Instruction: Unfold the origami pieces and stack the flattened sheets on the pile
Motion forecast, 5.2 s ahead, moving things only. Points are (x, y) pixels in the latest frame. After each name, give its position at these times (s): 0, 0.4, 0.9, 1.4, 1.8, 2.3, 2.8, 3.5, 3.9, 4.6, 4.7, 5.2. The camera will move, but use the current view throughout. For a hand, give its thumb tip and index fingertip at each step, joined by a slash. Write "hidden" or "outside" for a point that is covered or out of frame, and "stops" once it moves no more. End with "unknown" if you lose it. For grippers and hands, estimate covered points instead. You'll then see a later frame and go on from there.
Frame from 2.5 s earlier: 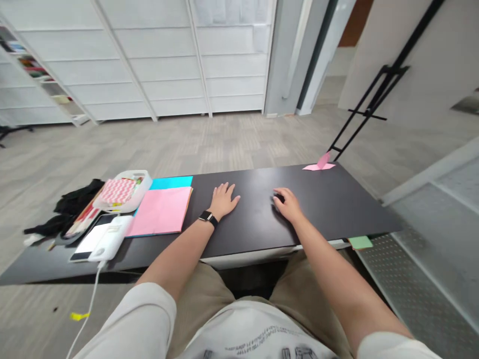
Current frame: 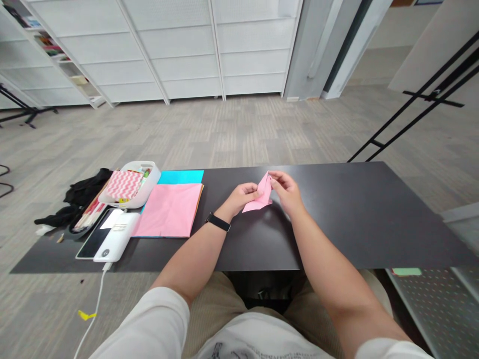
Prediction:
pink origami paper: (260, 195) (262, 200) (264, 200) (261, 189) (261, 182) (260, 177) (259, 178) (261, 182) (257, 183) stops
left hand: (264, 193)/(260, 195) (267, 197)/(260, 198) (265, 195)/(258, 197) (261, 188)/(257, 186) (258, 185)/(255, 182) (258, 185)/(253, 186) (264, 193)/(257, 187) (260, 188)/(257, 188) (259, 187)/(256, 189) (255, 183)/(250, 190) (255, 183)/(251, 189) (258, 186)/(256, 187)
right hand: (270, 180)/(269, 175) (274, 177)/(273, 183) (271, 179)/(272, 183) (262, 188)/(264, 189) (264, 185)/(265, 184) (261, 189)/(262, 183) (261, 189)/(261, 186) (264, 185)/(263, 181) (262, 188)/(260, 184) (259, 193)/(256, 181) (259, 193)/(256, 181) (267, 184)/(262, 184)

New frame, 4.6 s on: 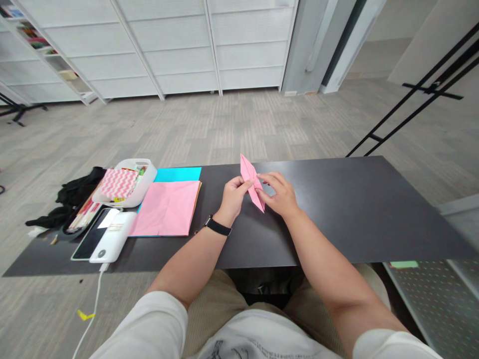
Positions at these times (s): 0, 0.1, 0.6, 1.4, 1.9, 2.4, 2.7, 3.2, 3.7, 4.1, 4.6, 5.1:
pink origami paper: (251, 182) (252, 181) (255, 181) (255, 180) (253, 188) (255, 193) (256, 196) (257, 195) (250, 189) (253, 192) (258, 183) (256, 179)
left hand: (254, 179)/(248, 186) (254, 180)/(249, 185) (257, 182)/(255, 184) (257, 184)/(255, 184) (257, 190)/(255, 188) (254, 188)/(256, 192) (256, 191)/(258, 195) (257, 193)/(261, 192) (262, 188)/(260, 188) (255, 183)/(252, 185) (256, 182)/(253, 179) (256, 182)/(251, 178)
right hand: (258, 189)/(255, 177) (258, 189)/(255, 177) (266, 181)/(261, 180) (262, 183)/(262, 186) (262, 188)/(259, 188) (264, 194)/(258, 185) (264, 200)/(258, 190) (265, 200)/(261, 189) (260, 189)/(263, 191) (260, 187)/(262, 191) (261, 184)/(268, 188) (265, 183)/(266, 187)

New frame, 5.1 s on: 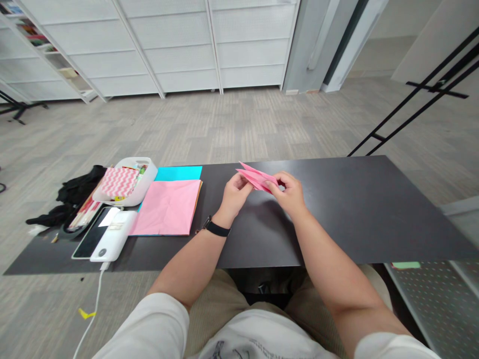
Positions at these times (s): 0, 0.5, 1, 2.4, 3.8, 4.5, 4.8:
pink origami paper: (257, 178) (259, 180) (268, 187) (260, 179) (259, 179) (258, 180) (265, 173)
left hand: (257, 181)/(253, 177) (256, 181)/(253, 182) (258, 188)/(261, 188) (256, 181)/(250, 171) (254, 185)/(258, 173) (254, 179)/(252, 184) (257, 182)/(252, 182)
right hand: (267, 182)/(268, 186) (261, 188)/(263, 183) (267, 188)/(269, 176) (269, 182)/(268, 172) (266, 183)/(268, 177) (265, 185)/(265, 180) (269, 179)/(270, 180)

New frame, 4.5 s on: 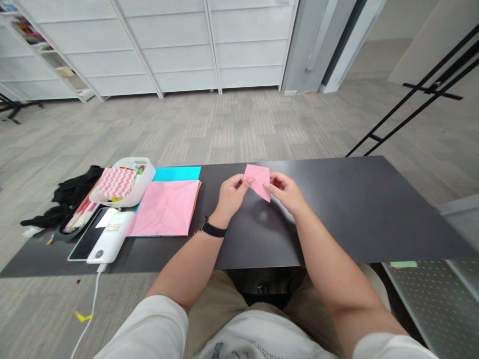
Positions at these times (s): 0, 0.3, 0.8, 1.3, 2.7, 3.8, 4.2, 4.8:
pink origami paper: (257, 181) (264, 173) (257, 175) (261, 177) (264, 181) (252, 181) (252, 184) (269, 174)
left hand: (253, 179)/(251, 185) (257, 182)/(251, 182) (264, 187)/(258, 183) (266, 190)/(260, 184) (237, 174)/(236, 176) (234, 171)/(234, 178) (235, 172)/(236, 175) (238, 178)/(241, 173)
right hand: (264, 185)/(264, 180) (268, 179)/(269, 181) (264, 184)/(259, 180) (261, 187)/(264, 179) (293, 169)/(291, 167) (274, 180)/(279, 165) (267, 186)/(272, 187) (299, 173)/(296, 169)

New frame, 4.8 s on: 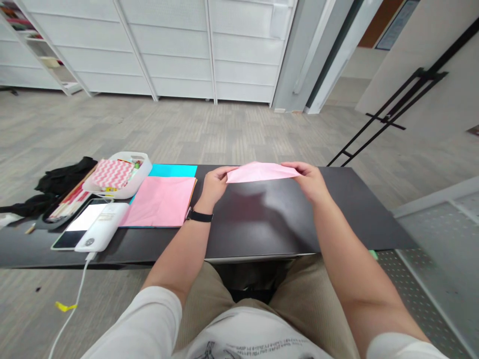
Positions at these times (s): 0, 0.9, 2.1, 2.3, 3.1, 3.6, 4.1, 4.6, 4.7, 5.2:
pink origami paper: (260, 173) (251, 206) stops
left hand: (234, 174)/(236, 171) (256, 209)/(252, 192) (254, 210)/(251, 193) (250, 206)/(247, 191) (257, 217)/(252, 198) (257, 217)/(253, 197) (257, 217)/(254, 197) (257, 217)/(254, 198) (258, 217)/(254, 198) (233, 212)/(228, 192)
right hand: (285, 172)/(283, 170) (268, 217)/(264, 212) (255, 204)/(253, 188) (255, 206)/(253, 190) (257, 206)/(255, 190) (282, 228)/(276, 208) (275, 226)/(267, 211) (269, 210)/(265, 195) (263, 214)/(260, 196) (260, 216)/(259, 197)

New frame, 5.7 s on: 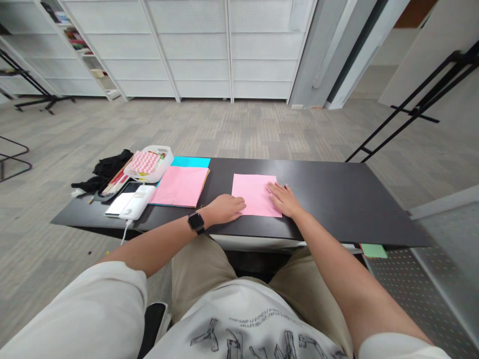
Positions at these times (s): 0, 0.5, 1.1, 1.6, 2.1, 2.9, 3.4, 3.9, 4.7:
pink origami paper: (255, 194) (256, 195) (233, 165) (156, 169) (186, 185) (180, 185) stops
left hand: (241, 214)/(244, 210) (256, 215)/(251, 215) (206, 153)/(208, 155) (141, 133)/(144, 137) (185, 158)/(188, 158) (205, 186)/(200, 173) (203, 182)/(196, 173) (201, 181)/(195, 171) (234, 162)/(236, 164)
right hand: (270, 196)/(265, 186) (268, 200)/(266, 189) (286, 184)/(286, 177) (283, 186)/(290, 174) (283, 185)/(289, 175) (281, 187)/(286, 177) (281, 186)/(285, 178) (281, 186)/(284, 179) (280, 187)/(279, 184)

